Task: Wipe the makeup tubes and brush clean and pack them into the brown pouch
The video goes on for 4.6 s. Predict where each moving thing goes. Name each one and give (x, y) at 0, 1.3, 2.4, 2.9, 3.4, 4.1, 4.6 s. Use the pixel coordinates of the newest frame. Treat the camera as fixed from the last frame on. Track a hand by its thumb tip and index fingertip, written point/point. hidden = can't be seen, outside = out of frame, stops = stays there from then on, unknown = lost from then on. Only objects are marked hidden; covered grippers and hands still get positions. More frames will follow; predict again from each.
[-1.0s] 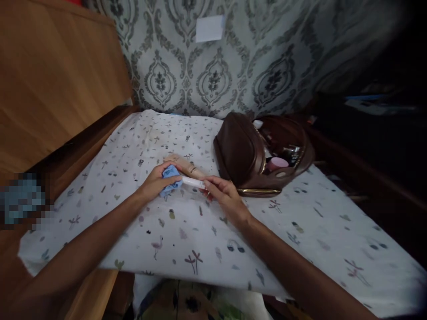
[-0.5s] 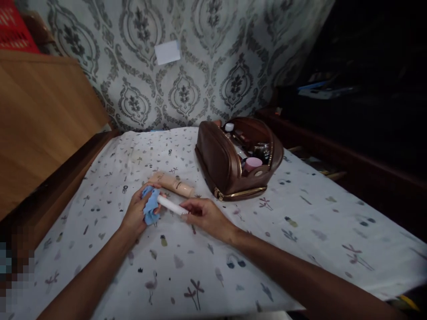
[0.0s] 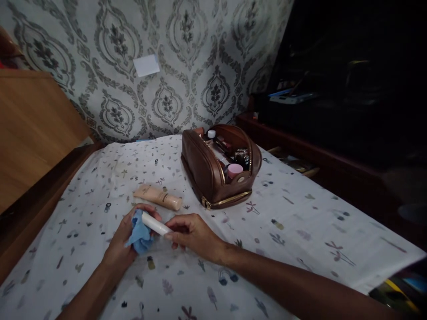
blue cleaning cloth: (139, 233) (147, 239) (150, 238) (152, 242) (144, 240) (144, 243) (141, 245)
slim white makeup tube: (156, 225) (169, 212) (163, 218) (162, 230) (148, 232) (157, 220) (162, 214)
left hand: (140, 210)/(151, 211) (159, 218)/(158, 212) (158, 219)/(159, 215) (154, 218)/(161, 219) (148, 220)/(153, 214) (154, 221)/(159, 218) (154, 219)/(157, 215)
right hand: (161, 238)/(162, 236) (171, 213)/(171, 207) (169, 211)/(172, 212) unknown

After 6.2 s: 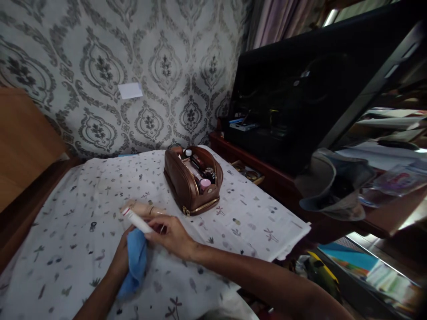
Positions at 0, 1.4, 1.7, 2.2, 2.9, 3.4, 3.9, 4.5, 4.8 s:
blue cleaning cloth: hidden (138, 240) (126, 213) (150, 207) (151, 208) (130, 206) (122, 198) (120, 223) (108, 235)
slim white makeup tube: (138, 221) (197, 165) stops
beige makeup tube: (145, 210) (145, 210) (147, 210) (157, 215) (152, 216) (143, 216) (143, 216) (144, 216) (139, 224)
right hand: (142, 235)/(143, 232) (180, 182)/(182, 188) (155, 220)/(158, 212) (156, 220)/(157, 213) (154, 221)/(155, 216) (152, 220)/(153, 208) (153, 214)/(157, 209) (153, 219)/(154, 209) (150, 224)/(153, 216)

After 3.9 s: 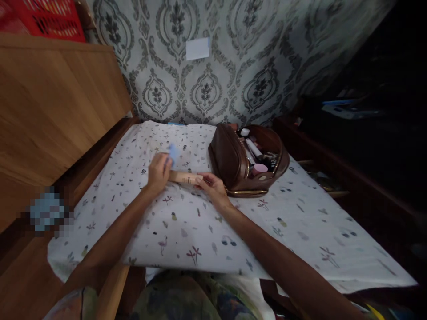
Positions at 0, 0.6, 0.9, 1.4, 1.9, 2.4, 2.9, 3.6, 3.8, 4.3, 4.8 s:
blue cleaning cloth: (172, 156) (165, 176) (156, 182) (173, 183) (174, 183) (169, 184) (168, 184) (170, 186) (171, 188) (170, 187) (165, 185)
beige makeup tube: (185, 178) (185, 178) (179, 183) (187, 186) (189, 183) (186, 183) (185, 182) (186, 185) (188, 189) (186, 187) (184, 180)
left hand: (171, 161)/(174, 162) (166, 178)/(171, 172) (153, 184)/(161, 180) (180, 192)/(182, 180) (172, 186)/(170, 178) (167, 190)/(166, 183) (165, 190)/(165, 182) (169, 191)/(167, 183) (172, 191)/(168, 185) (170, 192)/(168, 183) (152, 193)/(161, 178)
right hand: (196, 179)/(198, 177) (194, 182)/(196, 175) (191, 186)/(194, 181) (190, 190)/(190, 181) (194, 180)/(197, 182) (189, 191)/(194, 165) (192, 191)/(194, 168) (191, 186)/(193, 172) (199, 176)/(193, 180) (192, 186)/(191, 182) (200, 178)/(199, 173)

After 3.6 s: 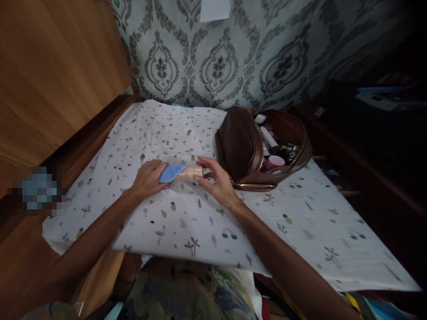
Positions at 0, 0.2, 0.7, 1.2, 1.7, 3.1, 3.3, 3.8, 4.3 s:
blue cleaning cloth: (171, 173) (172, 176) (171, 175) (163, 172) (151, 164) (170, 169) (162, 152) (167, 145) (162, 145)
beige makeup tube: (188, 173) (191, 178) (188, 176) (187, 168) (248, 156) (260, 140) (260, 135) stops
left hand: (170, 178)/(167, 170) (172, 179)/(169, 172) (171, 179)/(169, 170) (151, 179)/(161, 164) (139, 165)/(144, 162) (159, 168)/(164, 165) (153, 155)/(156, 148) (163, 147)/(158, 130) unknown
right hand: (195, 176)/(197, 159) (204, 165)/(197, 168) (195, 175)/(194, 170) (206, 167)/(204, 161) (287, 147)/(278, 138) (251, 114)/(241, 113) (258, 110)/(247, 111) (288, 108)/(281, 109) (289, 108)/(286, 112)

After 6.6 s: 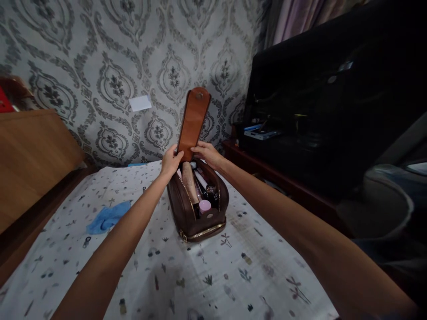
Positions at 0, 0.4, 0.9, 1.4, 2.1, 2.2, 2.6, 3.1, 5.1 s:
right hand: (190, 150)/(191, 148) (191, 158)/(192, 156) (198, 170)/(198, 166) (214, 188)/(209, 181) (213, 203)/(208, 184) (213, 203)/(208, 184) (209, 202)/(203, 185) (189, 211)/(198, 191) (192, 208)/(200, 189)

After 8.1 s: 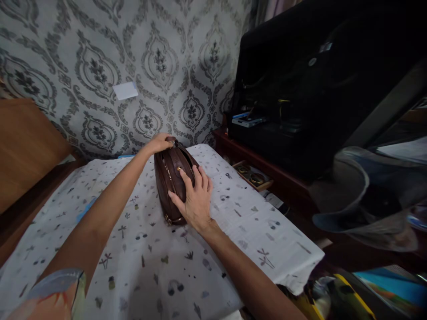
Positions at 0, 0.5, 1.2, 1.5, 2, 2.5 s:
left hand: (171, 145)/(169, 145) (179, 141)/(173, 143) (163, 146)/(158, 148) (165, 149)/(160, 152) (181, 145)/(177, 147) (182, 145)/(177, 149)
right hand: (170, 190)/(180, 170) (169, 190)/(180, 170) (172, 190)/(180, 169) (171, 190)/(180, 169) (181, 186)/(182, 170) (177, 184)/(185, 169)

